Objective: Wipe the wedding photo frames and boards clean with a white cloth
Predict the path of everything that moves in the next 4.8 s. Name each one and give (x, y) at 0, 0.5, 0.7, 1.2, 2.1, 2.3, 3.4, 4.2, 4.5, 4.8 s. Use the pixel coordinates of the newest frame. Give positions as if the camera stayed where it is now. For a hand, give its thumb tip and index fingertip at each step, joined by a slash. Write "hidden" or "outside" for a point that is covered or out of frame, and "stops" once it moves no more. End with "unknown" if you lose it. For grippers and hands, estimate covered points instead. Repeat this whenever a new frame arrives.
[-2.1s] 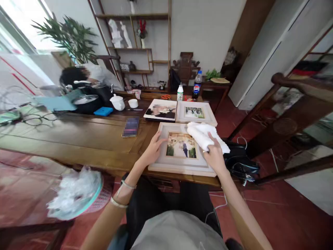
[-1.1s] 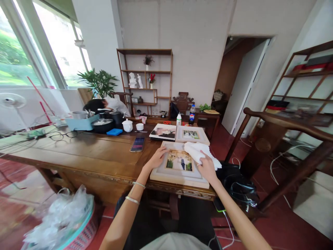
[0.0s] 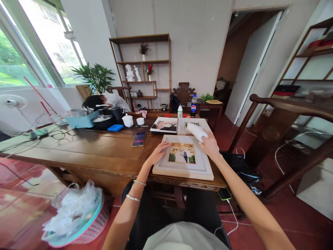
white cloth: (198, 132) (201, 152) (201, 152) (199, 141) (200, 142) (201, 150) (200, 158) (198, 146) (201, 149) (198, 135)
right hand: (201, 144)/(198, 142) (199, 164)/(196, 164) (197, 165)/(196, 164) (195, 152)/(190, 150) (197, 153)/(193, 151) (200, 163)/(194, 160) (197, 174)/(194, 173) (198, 160)/(191, 157) (199, 161)/(194, 158) (196, 145)/(190, 142)

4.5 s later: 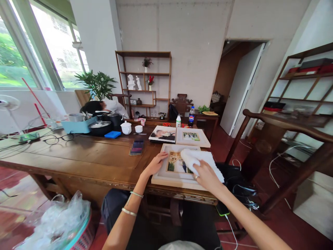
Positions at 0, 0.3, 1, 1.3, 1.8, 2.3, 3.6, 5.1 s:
white cloth: (199, 160) (196, 146) (200, 156) (196, 153) (196, 154) (196, 163) (176, 143) (198, 152)
right hand: (197, 172)/(192, 168) (194, 156)/(188, 152) (192, 165)/(188, 160) (190, 164)/(186, 161) (192, 164)/(190, 161) (191, 178)/(186, 175) (177, 152)/(173, 151) (191, 162)/(189, 160)

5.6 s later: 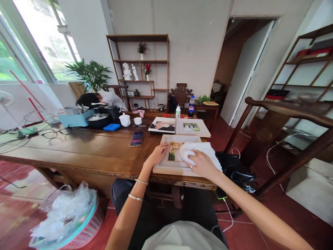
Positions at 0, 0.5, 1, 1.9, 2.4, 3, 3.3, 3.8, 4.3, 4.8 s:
white cloth: (198, 152) (197, 142) (196, 153) (193, 160) (198, 139) (193, 152) (198, 137) (190, 162) (197, 137) (190, 160)
right hand: (187, 162)/(188, 160) (188, 151)/(187, 149) (186, 165)/(185, 162) (187, 176)/(183, 172) (192, 147)/(188, 144) (187, 164)/(185, 161) (192, 145)/(189, 141) (185, 180)/(183, 179) (193, 145)/(189, 141) (184, 179)/(180, 175)

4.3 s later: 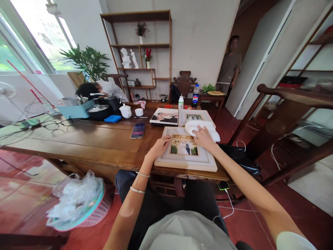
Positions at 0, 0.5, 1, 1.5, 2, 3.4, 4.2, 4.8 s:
white cloth: (202, 129) (193, 154) (198, 129) (194, 148) (192, 134) (201, 129) (208, 131) (204, 132)
right hand: (197, 138)/(193, 133) (187, 173)/(183, 169) (192, 138)/(189, 134) (190, 164)/(186, 160) (186, 145)/(181, 144) (203, 138)/(199, 133) (206, 139)/(200, 139) (197, 141)/(194, 137)

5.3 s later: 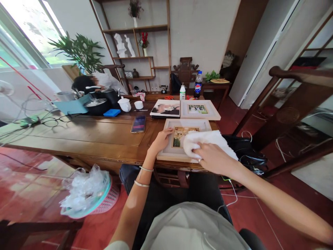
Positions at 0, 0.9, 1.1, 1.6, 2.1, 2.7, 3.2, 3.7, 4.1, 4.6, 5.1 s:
white cloth: (207, 143) (200, 137) (193, 146) (203, 120) (193, 145) (187, 146) (220, 144) (208, 117) (209, 137) (208, 139) (205, 122)
right hand: (200, 156)/(194, 155) (194, 149)/(190, 148) (188, 164)/(183, 161) (195, 128)/(192, 124) (190, 165)/(181, 162) (174, 159)/(171, 157) (211, 159)/(206, 157) (204, 126)/(200, 122) (205, 149)/(198, 148) (205, 152)/(202, 150) (199, 131)/(195, 128)

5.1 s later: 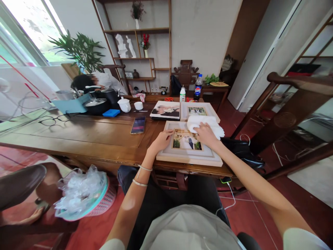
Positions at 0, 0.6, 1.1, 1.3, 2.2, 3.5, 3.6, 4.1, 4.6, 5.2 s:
white cloth: (205, 125) (200, 138) (201, 133) (194, 149) (187, 121) (203, 130) (204, 139) (200, 127) (198, 137) (199, 125)
right hand: (199, 133)/(194, 130) (198, 152)/(193, 148) (196, 146)/(189, 142) (189, 166)/(181, 162) (186, 131)/(181, 131) (197, 141)/(192, 138) (198, 151)/(191, 147) (192, 136)/(191, 129) (194, 148)/(187, 145) (204, 136)/(191, 130)

